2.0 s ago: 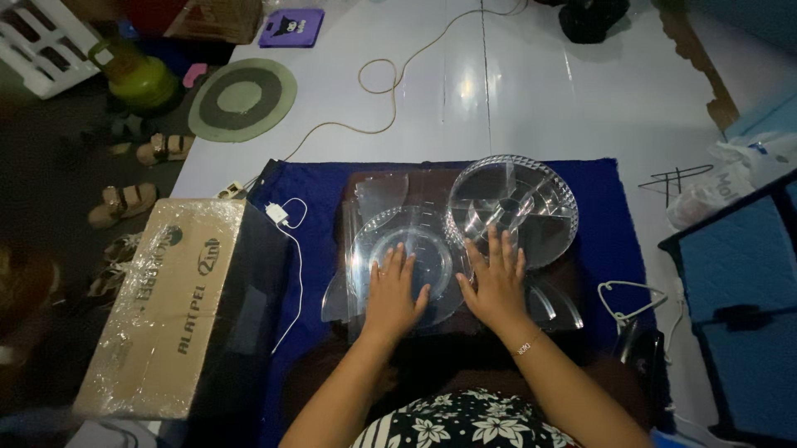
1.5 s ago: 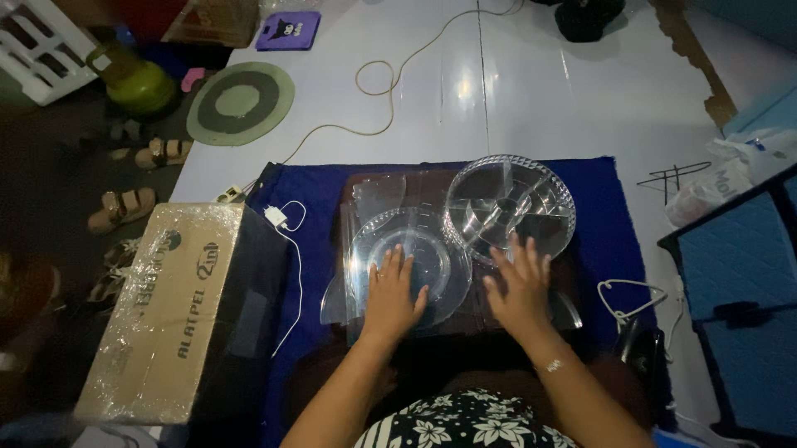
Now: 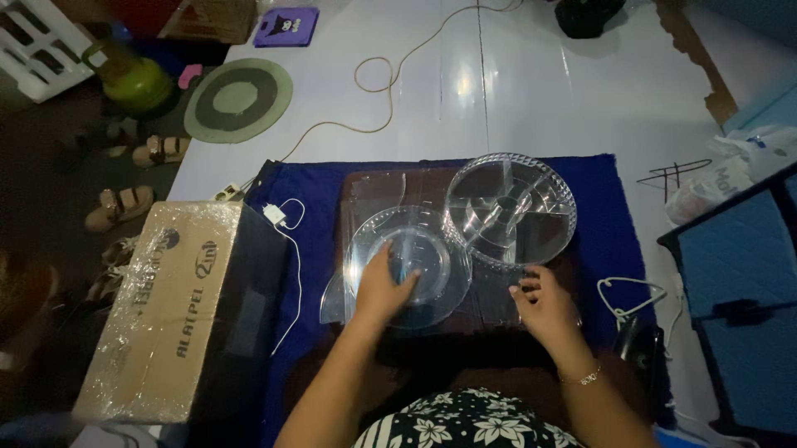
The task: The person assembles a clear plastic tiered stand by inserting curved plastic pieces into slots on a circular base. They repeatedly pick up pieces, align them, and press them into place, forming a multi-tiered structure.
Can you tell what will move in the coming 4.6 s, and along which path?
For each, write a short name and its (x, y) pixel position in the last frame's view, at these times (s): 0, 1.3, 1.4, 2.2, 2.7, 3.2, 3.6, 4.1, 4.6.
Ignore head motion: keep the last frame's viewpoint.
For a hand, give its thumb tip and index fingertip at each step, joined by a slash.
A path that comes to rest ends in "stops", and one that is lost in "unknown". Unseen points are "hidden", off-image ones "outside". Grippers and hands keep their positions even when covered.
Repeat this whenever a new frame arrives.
clear round divided tray: (511, 210) (513, 213) (515, 212) (535, 201) (532, 204) stops
clear rectangular plastic panel: (451, 249) (446, 250) (440, 249) (326, 242) (329, 244) (375, 257) (421, 252) (466, 245) (465, 249)
left hand: (418, 275)/(388, 240) (394, 261)/(395, 252) (388, 263)/(391, 254) (264, 290)/(266, 276) (265, 296)/(268, 283) (310, 293)/(311, 281) (364, 292)/(364, 277) (376, 307)/(335, 296) (362, 304)/(347, 300)
right hand: (513, 290)/(531, 269) (564, 244)/(580, 224) (566, 246)/(580, 226) (583, 236)/(595, 217) (582, 236)/(594, 218) (566, 244)/(581, 236) (494, 287)/(493, 265) (529, 277)/(537, 249) (526, 281)/(533, 250)

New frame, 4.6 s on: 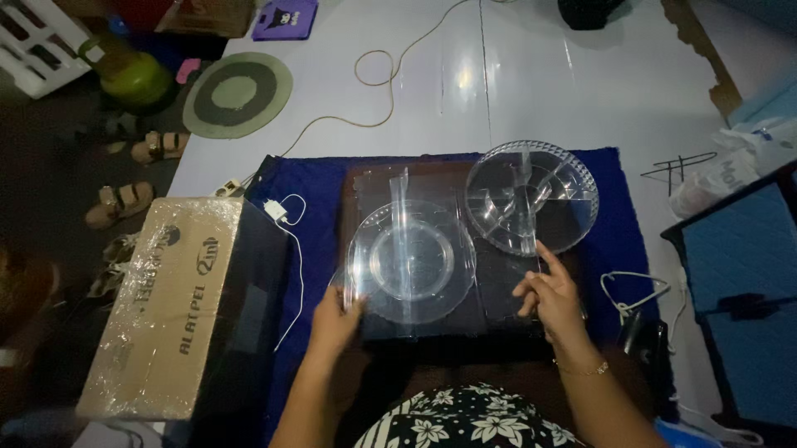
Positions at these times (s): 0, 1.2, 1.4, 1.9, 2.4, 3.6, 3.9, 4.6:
clear rectangular plastic panel: (466, 243) (438, 248) (435, 252) (442, 257) (448, 257) (541, 201) stops
clear rectangular plastic panel: (416, 250) (421, 254) (428, 262) (438, 264) (448, 260) (541, 203) stops
left hand: (363, 299)/(348, 295) (380, 312)/(359, 284) (381, 314)/(368, 292) (387, 303)/(384, 304) (387, 293)/(389, 280) (354, 294)/(354, 283) (351, 296)/(349, 285) (356, 299)/(355, 288)
right hand: (528, 274)/(535, 244) (497, 280)/(514, 239) (495, 286)/(512, 244) (509, 279)/(511, 251) (510, 286)/(517, 244) (600, 247)/(599, 229) (598, 244)/(597, 229) (594, 242)/(594, 229)

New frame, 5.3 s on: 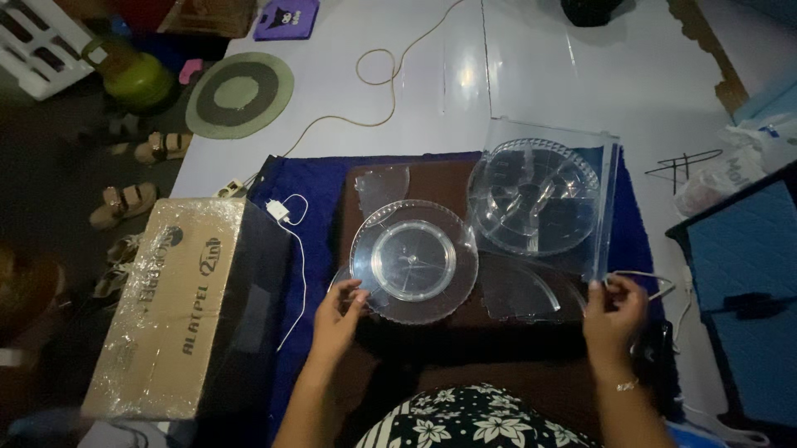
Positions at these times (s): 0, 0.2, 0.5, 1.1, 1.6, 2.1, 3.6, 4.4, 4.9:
clear curved plastic piece: (519, 290) (519, 290) (519, 290) (519, 290) (519, 290) (514, 292) (441, 286) (434, 279) (431, 277)
left hand: (364, 296)/(361, 281) (368, 297)/(365, 283) (369, 298)/(365, 284) (368, 302)/(366, 287) (369, 304)/(367, 288) (375, 303)/(373, 289) (416, 277)/(435, 259) (404, 263)/(426, 252) (402, 261)/(422, 250)
right hand: (596, 287)/(612, 281) (590, 289)/(618, 284) (582, 279)/(612, 267) (613, 243)/(625, 223) (644, 243)/(642, 238) (503, 318)/(526, 286) (460, 333)/(445, 314) (506, 336)/(519, 295) (526, 333)/(517, 313)

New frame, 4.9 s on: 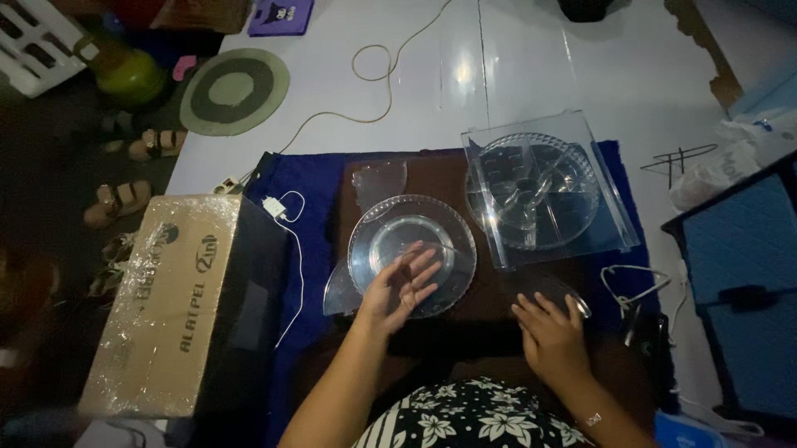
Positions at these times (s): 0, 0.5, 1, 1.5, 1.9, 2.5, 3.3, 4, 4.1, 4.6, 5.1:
clear curved plastic piece: (430, 273) (429, 274) (434, 272) (438, 277) (442, 287) (444, 282) (443, 280) (425, 285) stops
clear curved plastic piece: (552, 292) (494, 307) (467, 283) (445, 278) (443, 288) (445, 283) (444, 281) (426, 286) stops
clear curved plastic piece: (345, 289) (345, 289) (345, 289) (345, 289) (345, 289) (343, 287) (313, 294) (395, 286) (407, 288) (420, 287) (420, 286)
left hand: (400, 256)/(420, 245) (396, 256)/(414, 239) (400, 268)/(422, 239) (420, 274)/(418, 243) (425, 281)/(428, 250) (350, 279)/(329, 260) (287, 305)/(288, 295) (367, 270)/(369, 263) (383, 271)/(382, 263) (398, 265)/(395, 255) (397, 258)/(390, 248)
right hand: (524, 327)/(516, 307) (520, 333)/(511, 318) (457, 320)/(444, 304) (450, 321)/(431, 300) (469, 276)/(480, 234) (473, 271)/(462, 251) (475, 268)/(466, 248) (469, 265)/(455, 253) (465, 268)/(452, 255) (457, 279)/(451, 257) (455, 285)/(450, 256)

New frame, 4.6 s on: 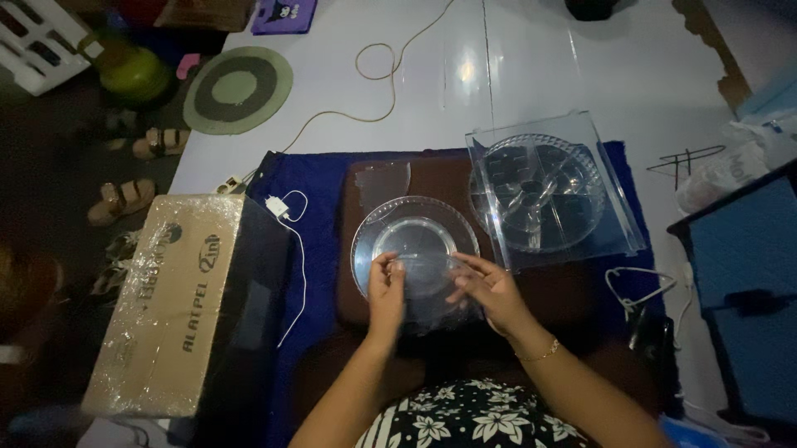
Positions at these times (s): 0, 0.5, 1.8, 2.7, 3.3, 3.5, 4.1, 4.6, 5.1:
clear curved plastic piece: (430, 289) (428, 287) (440, 287) (445, 269) (448, 260) (444, 261) (436, 258) (352, 198) (368, 183)
clear curved plastic piece: (431, 290) (429, 288) (440, 287) (445, 269) (448, 260) (444, 261) (436, 258) (352, 198) (368, 183)
clear curved plastic piece: (422, 289) (423, 287) (438, 286) (443, 268) (448, 260) (444, 261) (436, 258) (352, 198) (368, 183)
clear curved plastic piece: (382, 184) (382, 184) (385, 182) (376, 217) (434, 249) (440, 257) (436, 258) (352, 198) (368, 183)
left hand: (400, 265)/(398, 255) (399, 258)/(393, 248) (370, 197)/(347, 193) (363, 224)/(345, 195) (429, 268)/(411, 250) (430, 275)/(418, 252) (403, 268)/(404, 251) (331, 214)/(329, 203) (352, 195)/(353, 190)
right hand: (460, 279)/(454, 258) (458, 286)/(453, 257) (471, 287)/(464, 262) (482, 271)/(484, 245) (473, 267)/(488, 240) (466, 272)/(483, 238) (488, 265)/(485, 239) (446, 313)/(448, 294) (463, 322)/(468, 310)

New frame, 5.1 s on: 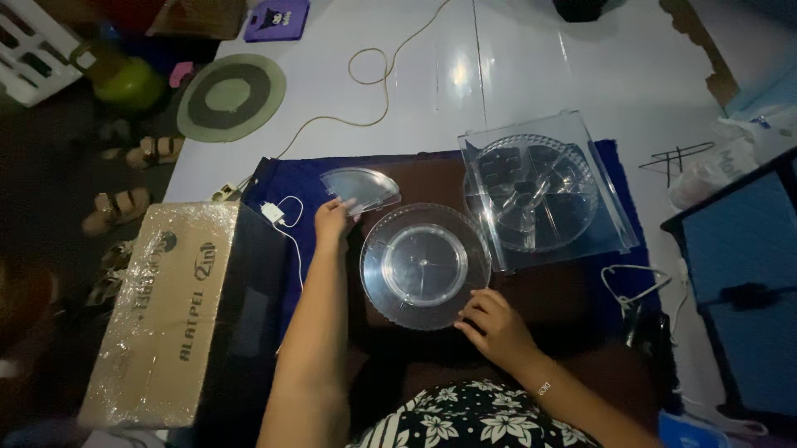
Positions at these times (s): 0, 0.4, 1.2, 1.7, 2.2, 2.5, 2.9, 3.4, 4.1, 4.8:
clear rectangular plastic panel: (547, 190) (547, 190) (547, 190) (546, 192) (564, 204) (574, 220) (542, 225) (484, 219) (462, 197) (438, 190)
left hand: (346, 202)/(347, 196) (348, 205)/(334, 201) (363, 264)/(357, 256) (363, 265)/(356, 256) (362, 265)/(355, 255) (362, 265)/(356, 256) (362, 264)/(357, 257) (375, 259)/(377, 241) (369, 247)/(370, 224) (363, 240)/(361, 225)
right hand: (459, 327)/(463, 316) (460, 326)/(463, 314) (543, 253)/(555, 243) (582, 228)/(627, 210) (609, 246)/(652, 234) (629, 257)/(639, 253) (592, 254)/(589, 253) (541, 243)/(538, 244) (491, 265)/(478, 244) (476, 263)/(464, 251)

